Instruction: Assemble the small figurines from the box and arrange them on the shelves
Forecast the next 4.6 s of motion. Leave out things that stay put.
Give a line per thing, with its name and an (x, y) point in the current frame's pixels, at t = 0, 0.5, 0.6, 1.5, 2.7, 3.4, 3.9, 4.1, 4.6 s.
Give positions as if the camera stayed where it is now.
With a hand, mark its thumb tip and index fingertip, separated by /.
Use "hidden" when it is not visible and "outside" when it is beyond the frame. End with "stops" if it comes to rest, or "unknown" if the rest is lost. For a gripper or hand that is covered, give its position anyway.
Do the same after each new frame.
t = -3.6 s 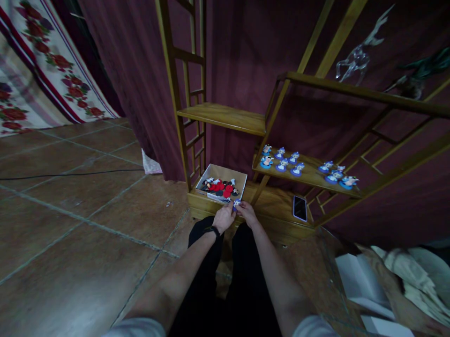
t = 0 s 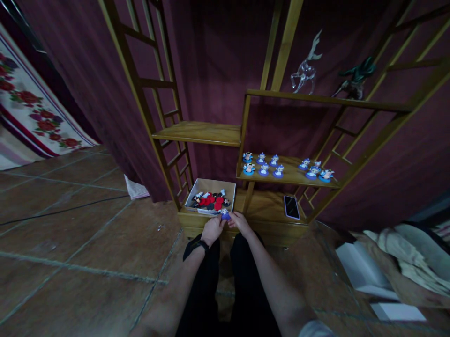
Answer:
white and purple figurine on a purple base: (225, 215) (231, 215) (231, 216) (300, 173) (296, 172) stops
left hand: (225, 221)/(222, 219) (226, 222)/(227, 218) (227, 221)/(228, 216) (226, 221)/(229, 214) (228, 222)/(231, 220) (227, 222)/(229, 221) (224, 225)/(228, 224) (223, 221)/(226, 220) (214, 216)/(216, 215)
right hand: (229, 212)/(228, 217) (229, 214)/(231, 213) (230, 213)/(232, 213) (299, 173)/(302, 169) (296, 173)/(298, 168) (294, 174)/(298, 168) (292, 200)/(294, 190) (271, 212)/(270, 204) (314, 175)/(317, 170)

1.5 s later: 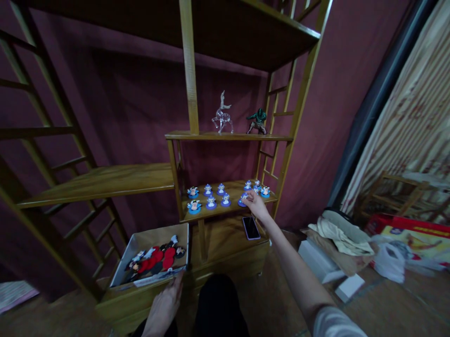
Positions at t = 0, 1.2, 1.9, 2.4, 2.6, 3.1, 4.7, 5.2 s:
left hand: (177, 287)/(182, 272) (181, 285)/(186, 279) (179, 286)/(184, 282) (175, 294)/(182, 288) (173, 288)/(179, 283) (160, 285)/(164, 282) (166, 287)/(171, 284) (160, 285)/(163, 282)
right hand: (242, 200)/(244, 195) (242, 199)/(242, 193) (240, 200)/(243, 193) (244, 228)/(243, 217) (228, 250)/(225, 241) (255, 197)/(257, 191) (265, 195)/(271, 188) (238, 220)/(236, 215)

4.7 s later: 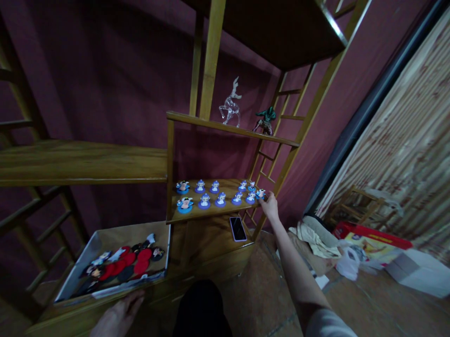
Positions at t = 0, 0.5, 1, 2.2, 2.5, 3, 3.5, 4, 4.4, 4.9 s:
round red figurine base: hidden hidden (116, 257) (113, 253) (71, 258) (70, 256) (77, 251) (87, 251) (80, 253) (74, 255)
small white and dark figurine: hidden hidden hidden hidden (103, 256) (106, 258) (109, 252) (132, 258) (133, 267) (133, 267)
left hand: (138, 301)/(145, 296) (130, 299)/(135, 294) (94, 260)/(93, 254) (118, 249)/(117, 248) (72, 260)/(70, 254) (66, 261)/(65, 255) (74, 257)/(74, 251) (81, 258)/(82, 251) (74, 260)/(75, 253) (70, 261)/(71, 253)
right hand: (262, 198)/(268, 192) (235, 224)/(232, 218) (151, 263)/(146, 265) (126, 245)/(126, 246) (145, 238)/(141, 239) (122, 251)/(113, 249) (116, 257)/(114, 255) (134, 261)/(133, 262) (134, 261)/(140, 265) (136, 247)/(132, 250)

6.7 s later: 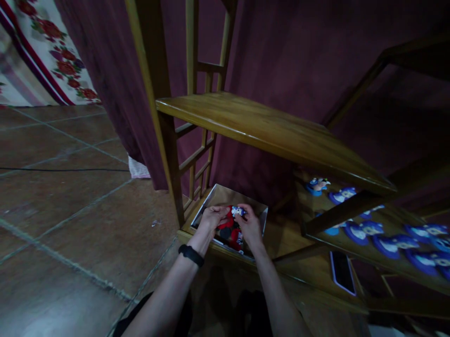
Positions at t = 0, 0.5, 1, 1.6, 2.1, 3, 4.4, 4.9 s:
round red figurine base: (229, 213) (230, 213) (230, 212) (228, 213) (234, 214) (236, 218) (239, 217) (240, 218)
left hand: (232, 209)/(230, 210) (233, 210)/(231, 210) (236, 210)/(233, 213) (234, 215)/(231, 215) (234, 212)/(232, 211) (235, 215)/(233, 212) (237, 214)/(236, 211) (239, 215)/(236, 213)

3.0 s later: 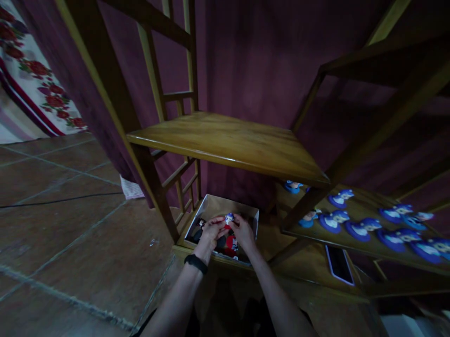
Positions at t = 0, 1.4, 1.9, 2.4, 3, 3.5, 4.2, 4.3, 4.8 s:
round red figurine base: (227, 226) (230, 224) (231, 225) (229, 224) (229, 223) (228, 225) (231, 245) (234, 253) (226, 275)
white figurine with a purple cap: (229, 218) (229, 217) (233, 217) (231, 218) (228, 215) (228, 217) (231, 234) (234, 243) (226, 262)
left hand: (226, 222)/(224, 219) (228, 221)/(227, 218) (230, 222)/(227, 220) (229, 222)/(225, 220) (225, 219)/(225, 217) (225, 222)/(226, 220) (227, 240)/(227, 237) (228, 246)/(227, 242) (221, 270)/(220, 266)

